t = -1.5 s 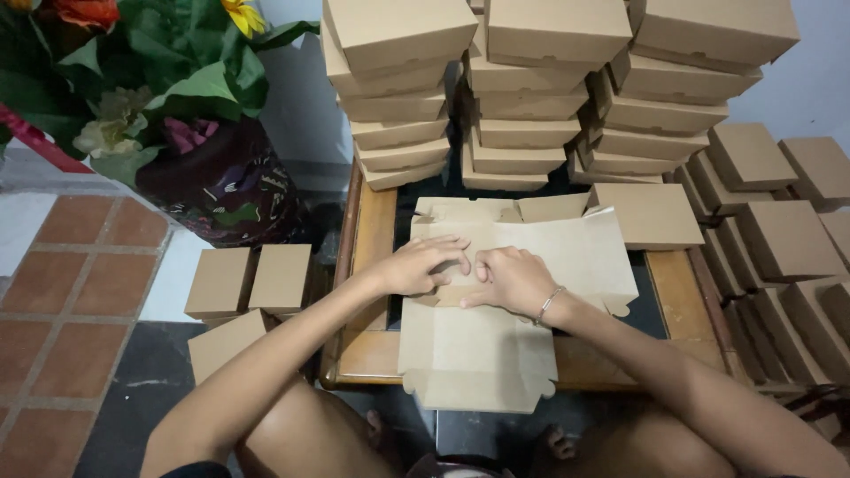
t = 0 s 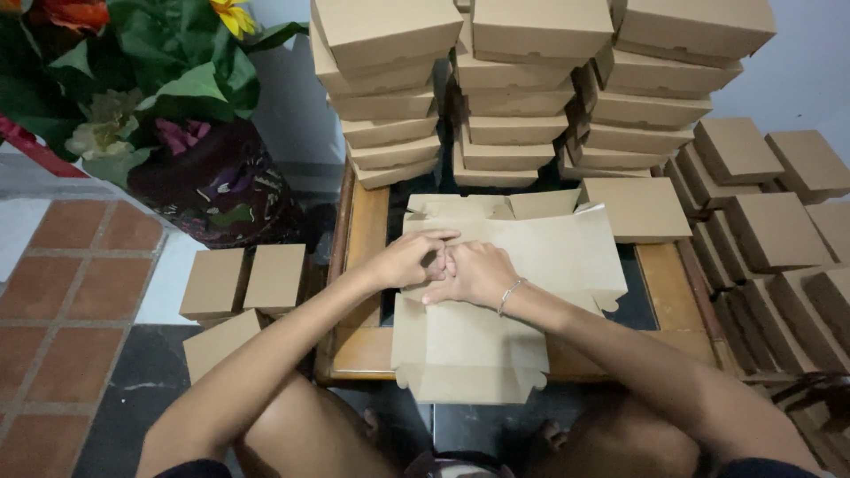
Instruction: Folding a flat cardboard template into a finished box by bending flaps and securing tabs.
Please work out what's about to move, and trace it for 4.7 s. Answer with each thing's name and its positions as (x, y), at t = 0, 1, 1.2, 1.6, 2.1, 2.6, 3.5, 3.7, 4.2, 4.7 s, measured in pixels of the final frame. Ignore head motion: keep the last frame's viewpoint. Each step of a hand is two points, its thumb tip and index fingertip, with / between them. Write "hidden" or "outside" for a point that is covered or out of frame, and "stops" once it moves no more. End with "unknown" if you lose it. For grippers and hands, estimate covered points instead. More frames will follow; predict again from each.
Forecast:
brown cardboard box template: (511, 255) (507, 254) (506, 254) (504, 254) (488, 257) (469, 263) stops
left hand: (447, 278)/(443, 269) (445, 279)/(447, 270) (444, 278)/(447, 269) (468, 264)/(457, 270) (451, 286)/(443, 285) (455, 326)/(446, 297) (462, 316)/(451, 306) (464, 306)/(453, 302) (461, 294)/(453, 296) (457, 292)/(455, 293)
right hand: (422, 305)/(454, 280) (477, 309)/(509, 279) (483, 310)/(515, 280) (492, 311)/(518, 282) (498, 287)/(502, 276) (483, 323)/(477, 301) (475, 321)/(480, 306) (473, 310)/(480, 305) (474, 295)/(481, 297) (477, 295)/(495, 286)

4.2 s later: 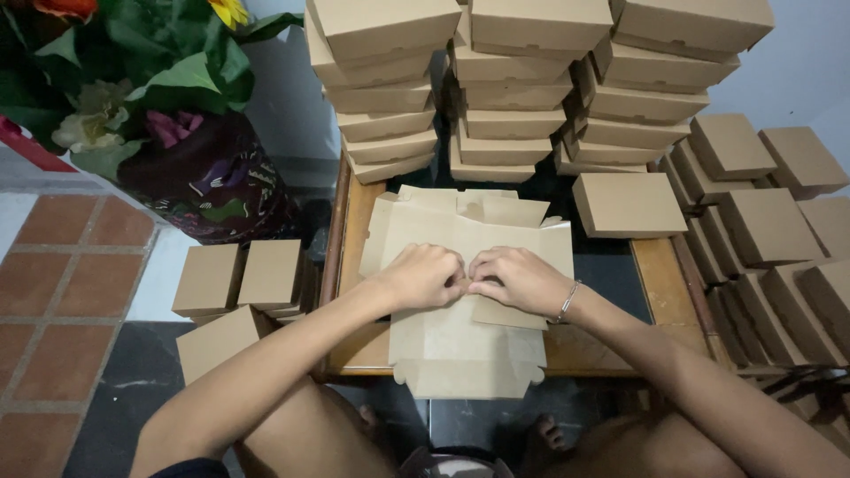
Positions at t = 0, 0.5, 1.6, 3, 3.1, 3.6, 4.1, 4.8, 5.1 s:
brown cardboard box template: (467, 255) (467, 253) (466, 252) (465, 253) (466, 253) (466, 256) (425, 261) stops
left hand: (458, 289)/(450, 291) (454, 287)/(452, 288) (439, 281)/(445, 288) (458, 295)/(445, 289) (461, 297)/(450, 285) (473, 291)/(477, 290) (442, 334)/(435, 302) (467, 318)/(451, 311) (467, 302)/(452, 309)
right hand: (471, 290)/(478, 292) (474, 289)/(492, 281) (461, 298)/(481, 278) (493, 288)/(520, 275) (500, 288)/(525, 275) (514, 339)/(525, 286) (497, 335)/(499, 294) (510, 334)/(508, 308) (500, 307)/(502, 302)

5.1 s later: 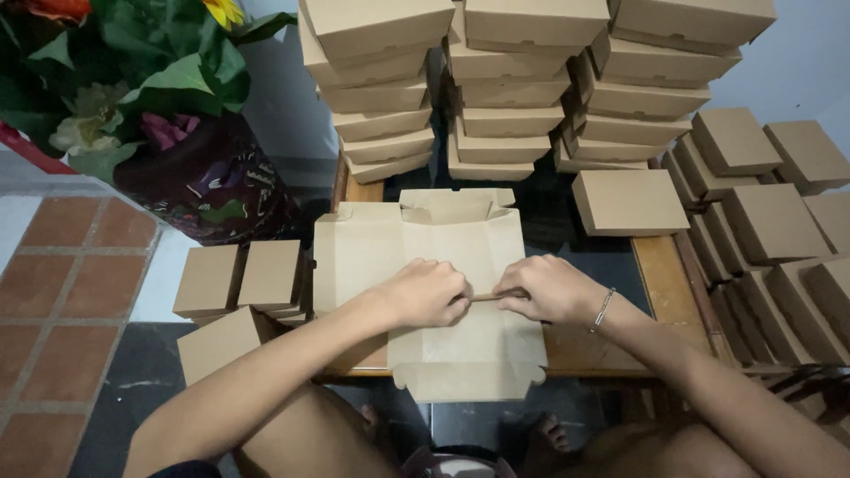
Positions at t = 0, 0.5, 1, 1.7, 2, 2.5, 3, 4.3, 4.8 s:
left hand: (465, 303)/(450, 310) (458, 275)/(453, 291) (450, 282)/(446, 283) (449, 283)/(460, 246) stops
right hand: (499, 308)/(501, 302) (493, 295)/(501, 293) (493, 284)/(506, 273) (494, 295)/(509, 279) (486, 298)/(505, 278) (482, 298)/(505, 276) (463, 299)/(484, 281) (467, 299)/(492, 279) (489, 295)/(516, 276)

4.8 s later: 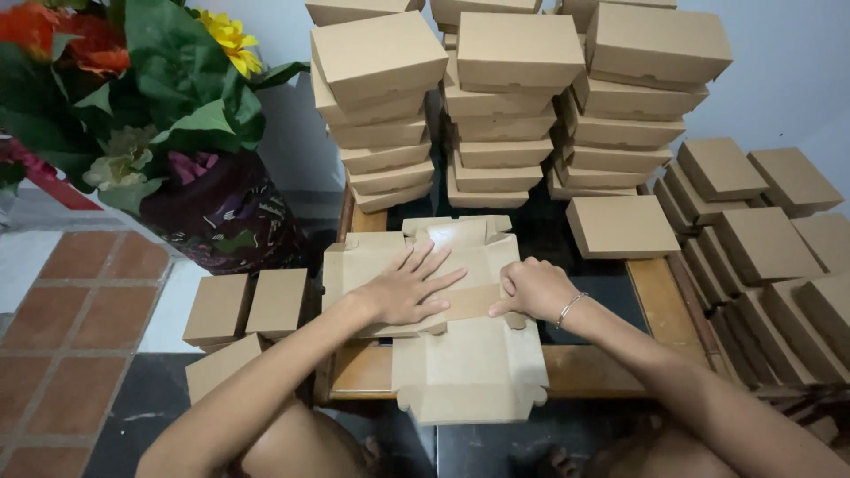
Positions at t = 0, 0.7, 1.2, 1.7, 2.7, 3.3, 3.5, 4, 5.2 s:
brown cardboard box template: (422, 281) (421, 281) (407, 283) stops
left hand: (452, 304)/(464, 275) (461, 303)/(458, 283) (451, 310)/(442, 310) (468, 298)/(455, 311) (464, 325)/(480, 294) (465, 325)/(482, 300) (468, 326)/(487, 300) (470, 339)/(486, 302) (468, 359)/(482, 282)
right hand: (489, 317)/(514, 298) (523, 306)/(535, 296) (493, 339)/(504, 313) (489, 325)/(494, 322) (497, 305)/(505, 308) (497, 317)/(514, 307) (498, 318)/(513, 306) (494, 315)/(508, 307) (464, 316)/(487, 294)

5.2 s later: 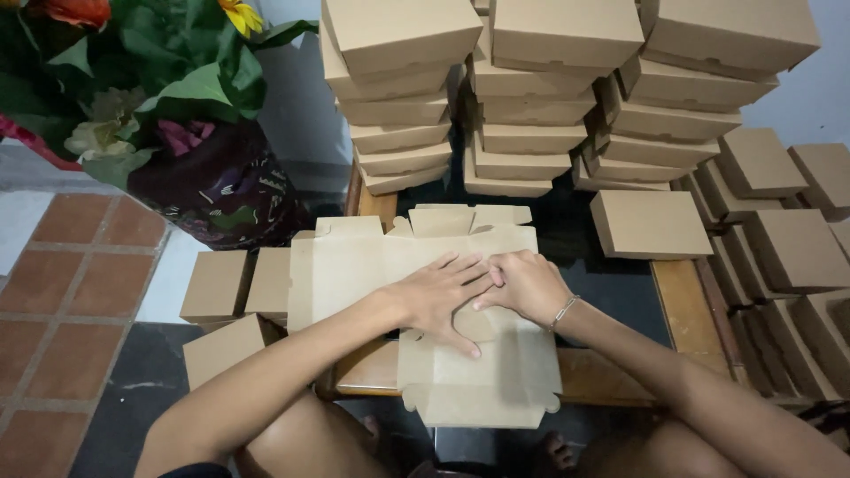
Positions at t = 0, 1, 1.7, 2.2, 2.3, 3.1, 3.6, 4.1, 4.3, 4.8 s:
brown cardboard box template: (413, 276) (414, 279) (414, 282) (414, 279) (413, 278) (435, 295) (430, 298) (443, 301) stops
left hand: (480, 362)/(498, 278) (480, 362)/(497, 280) (488, 358)/(497, 280) (469, 307)/(467, 306) (466, 298)/(466, 305) (492, 269)/(496, 269) (498, 259)/(496, 249) stops
right hand: (476, 312)/(502, 290) (491, 314)/(530, 292) (510, 319)/(542, 297) (507, 316)/(517, 290) (508, 310)/(515, 296) (529, 244)/(526, 253) (499, 253)/(506, 227) (499, 255)/(499, 226) (500, 254)/(500, 224) (502, 252)/(504, 222)

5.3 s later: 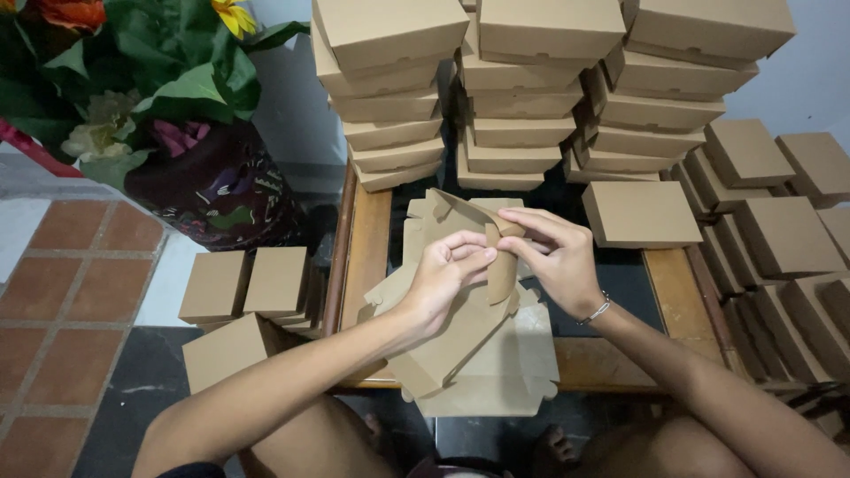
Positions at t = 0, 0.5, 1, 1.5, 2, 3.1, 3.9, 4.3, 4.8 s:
brown cardboard box template: (445, 295) (445, 295) (445, 295) (436, 293) (436, 292) (427, 291) (428, 290) (432, 283) (435, 280)
left hand: (493, 251)/(494, 244) (495, 252)/(494, 246) (498, 255)/(495, 245) (485, 245)/(483, 229) (486, 245)/(480, 224) (493, 254)/(497, 237) (492, 265)/(495, 280) (500, 268)/(478, 303) (502, 278)/(509, 285)
right hand: (499, 238)/(501, 212) (504, 234)/(504, 212) (505, 232)/(507, 208) (510, 231)/(501, 210) (509, 228)/(504, 208) (499, 239)/(494, 227) (501, 250)/(495, 230) (505, 251)/(503, 241) (504, 269)/(497, 262)

